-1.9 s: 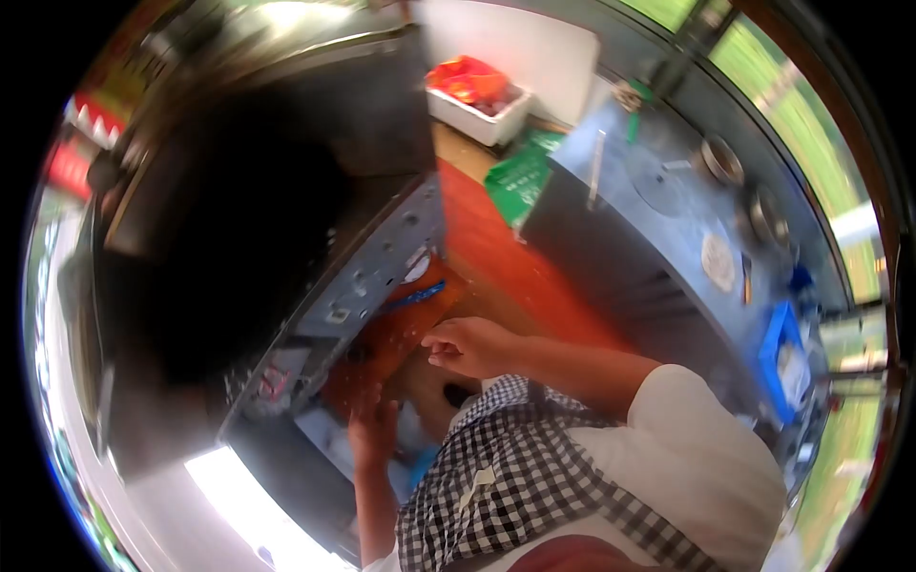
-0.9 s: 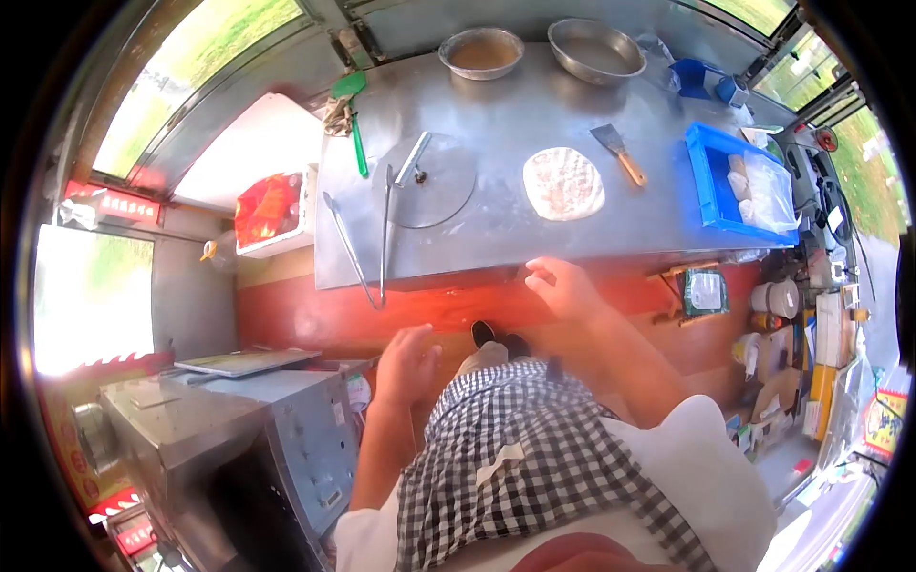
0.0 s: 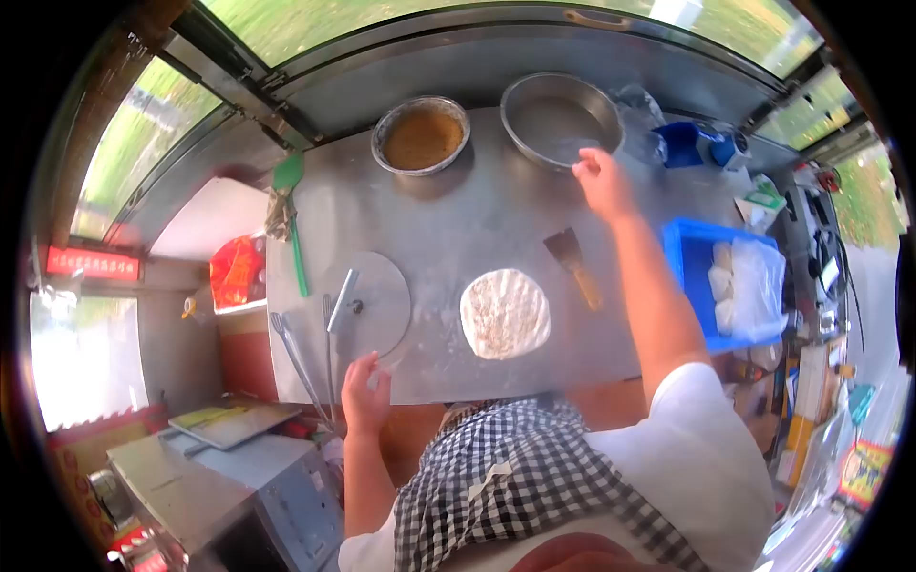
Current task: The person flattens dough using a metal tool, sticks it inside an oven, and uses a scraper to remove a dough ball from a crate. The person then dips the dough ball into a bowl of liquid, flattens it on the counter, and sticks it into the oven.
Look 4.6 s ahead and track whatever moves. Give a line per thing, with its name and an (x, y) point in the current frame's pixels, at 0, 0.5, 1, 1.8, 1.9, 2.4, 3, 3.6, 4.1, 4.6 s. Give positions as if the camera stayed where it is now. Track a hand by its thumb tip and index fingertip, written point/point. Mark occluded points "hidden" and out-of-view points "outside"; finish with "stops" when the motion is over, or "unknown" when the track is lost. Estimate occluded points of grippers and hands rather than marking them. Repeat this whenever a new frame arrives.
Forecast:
round metal dough press with handle: (359, 306) (359, 306) (359, 306) (377, 290) (401, 286) (510, 312) (511, 320) (511, 321) (489, 316) (488, 317)
scraper with wooden handle: (574, 266) (574, 266) (574, 266) (602, 253) (605, 250) (604, 248) (608, 254) stops
left hand: (383, 372)/(374, 355) (412, 383)/(398, 368) (348, 315)/(331, 301) (375, 288)/(368, 271) (410, 288)/(405, 268) (537, 308)/(534, 291) (493, 296)/(483, 270) (496, 303)/(479, 269) stops
right hand: (574, 166)/(581, 153) (555, 142)/(555, 141) (502, 284)/(499, 282) (605, 274)/(606, 256) (609, 268)/(611, 250) (606, 272)/(613, 249) (524, 298)/(522, 270) (511, 305)/(514, 269) (511, 299)/(517, 265) (516, 303)/(522, 266)

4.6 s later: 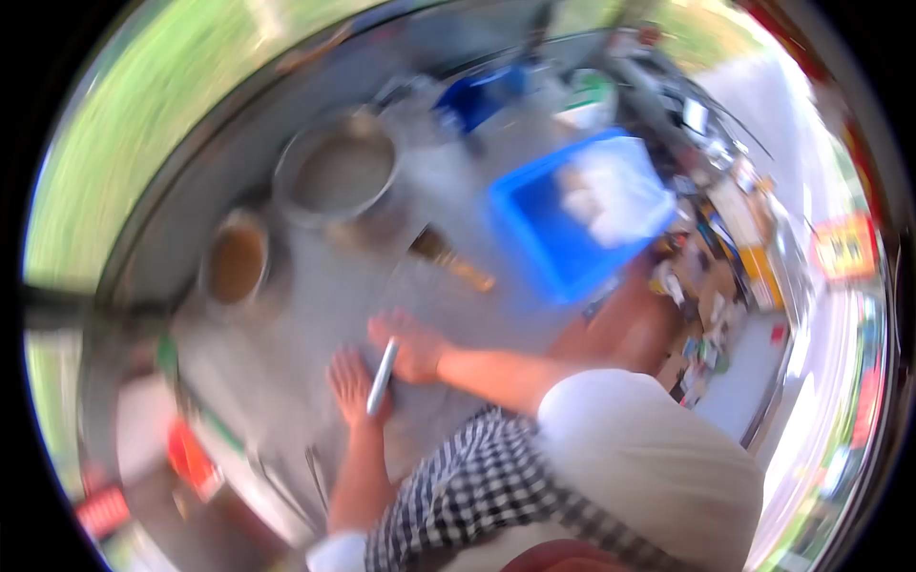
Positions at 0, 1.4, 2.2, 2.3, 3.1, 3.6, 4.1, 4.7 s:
round metal dough press with handle: (392, 375) (401, 365) (401, 361) (399, 359) (395, 364) (394, 360) (273, 376) (265, 392)
left hand: (380, 374)/(350, 349) (376, 380)/(341, 361) (387, 381)/(341, 364) (386, 381)/(341, 363) (364, 384)/(340, 370) (381, 374)/(373, 369) (259, 385)/(250, 379) (246, 399)/(227, 392)
right hand: (392, 363)/(376, 328) (379, 355)/(362, 325) (380, 358)/(363, 327) (381, 357)/(364, 326) (389, 357)/(367, 327) (394, 344)/(378, 319) (402, 332)/(404, 312) (391, 341)/(384, 315)

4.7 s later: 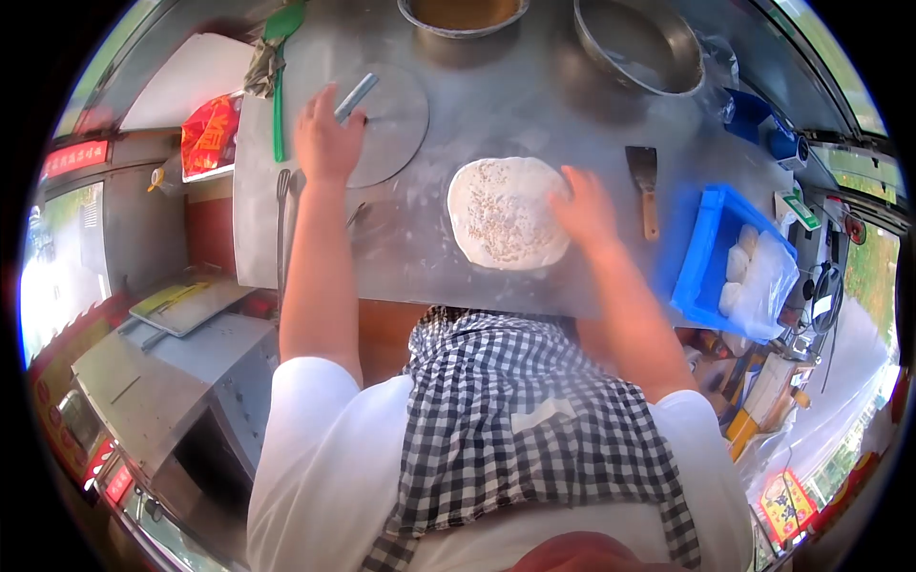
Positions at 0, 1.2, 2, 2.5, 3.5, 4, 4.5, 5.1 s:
flat round piece of dough: (508, 213) (508, 213) (504, 214) (503, 216) (485, 234) (492, 297) (464, 356) (320, 471)
left hand: (356, 109)/(341, 85) (530, 298)/(519, 250) (428, 312)/(396, 284) (474, 303)/(436, 279) (484, 247)/(482, 235) (474, 292)/(490, 260) (473, 341)/(475, 326) (299, 457)/(298, 442)
right hand: (552, 194)/(566, 169) (578, 208)/(581, 192) (514, 178)/(521, 166) (527, 186)/(530, 176) (499, 243)/(503, 239) (503, 372)/(514, 354) (477, 421)/(491, 401) (368, 509)/(355, 494)

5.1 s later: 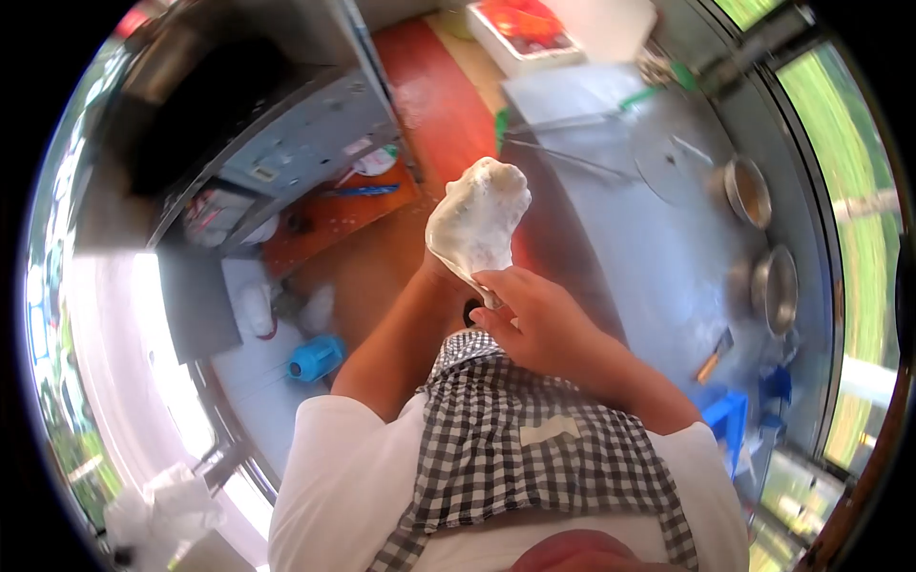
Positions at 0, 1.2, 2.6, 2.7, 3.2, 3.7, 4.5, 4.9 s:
flat round piece of dough: (477, 226) (140, 130) (202, 113) (206, 117) (204, 105) (192, 101) (193, 96) (207, 101)
left hand: (470, 193)/(488, 186) (150, 113)/(151, 114) (198, 109)/(187, 109) (202, 115)/(187, 116) (214, 94)/(201, 88) (217, 89)/(219, 74) stops
right hand: (469, 315)/(470, 287) (193, 133)/(196, 124) (203, 120)/(207, 115) (204, 121)/(208, 117) (199, 122)/(203, 117) stops

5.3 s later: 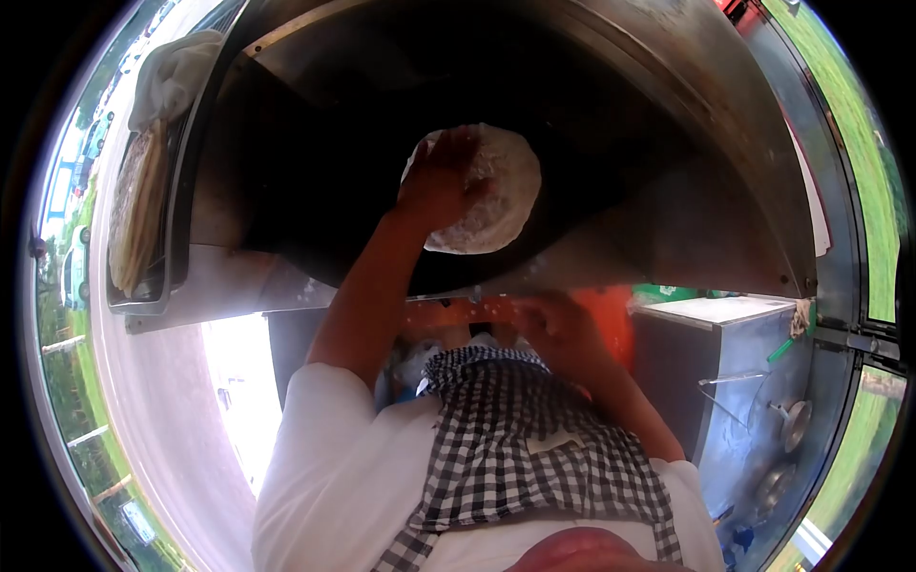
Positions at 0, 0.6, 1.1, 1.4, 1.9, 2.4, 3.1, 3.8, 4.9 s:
flat round piece of dough: (471, 187) (483, 185) (486, 185) (489, 192) (494, 185) (497, 185) (497, 187) (500, 175) (517, 169)
left hand: (490, 185)/(477, 139) (542, 254)/(542, 198) (562, 222)/(553, 166) (543, 263)/(539, 208) (523, 245)/(511, 189) (553, 267)/(551, 211) (504, 250)/(486, 196) (556, 252)/(548, 198) (502, 150)/(482, 114)
right hand: (520, 318)/(517, 300) (529, 328)/(525, 309) (515, 346)/(515, 327) (521, 349)/(520, 329) (518, 349)/(516, 329) (513, 349)/(512, 333) (519, 351)/(519, 335) (512, 357)/(511, 339) (529, 362)/(530, 344)

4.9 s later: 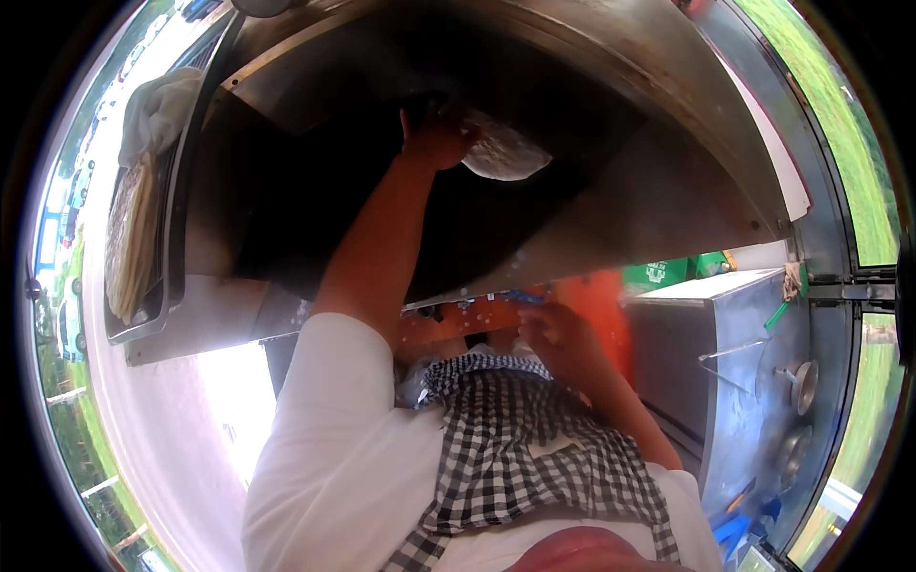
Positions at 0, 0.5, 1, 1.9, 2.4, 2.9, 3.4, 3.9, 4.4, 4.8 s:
left hand: (481, 131)/(459, 101) (482, 165)/(462, 130) (495, 246)/(479, 203) (578, 412)/(588, 384) (668, 448)/(685, 434) (704, 491)/(718, 482) (731, 486)/(739, 483) (732, 478)/(741, 469) (731, 480)/(741, 465) (739, 473)/(742, 460)
right hand: (526, 328)/(525, 311) (523, 348)/(523, 331) (560, 356)/(557, 336) (654, 445)/(658, 431) (700, 503)/(701, 495) (703, 530)/(702, 524) (719, 540)/(716, 538) (710, 554)/(708, 552) (704, 550)/(700, 549) (704, 544)/(700, 545)

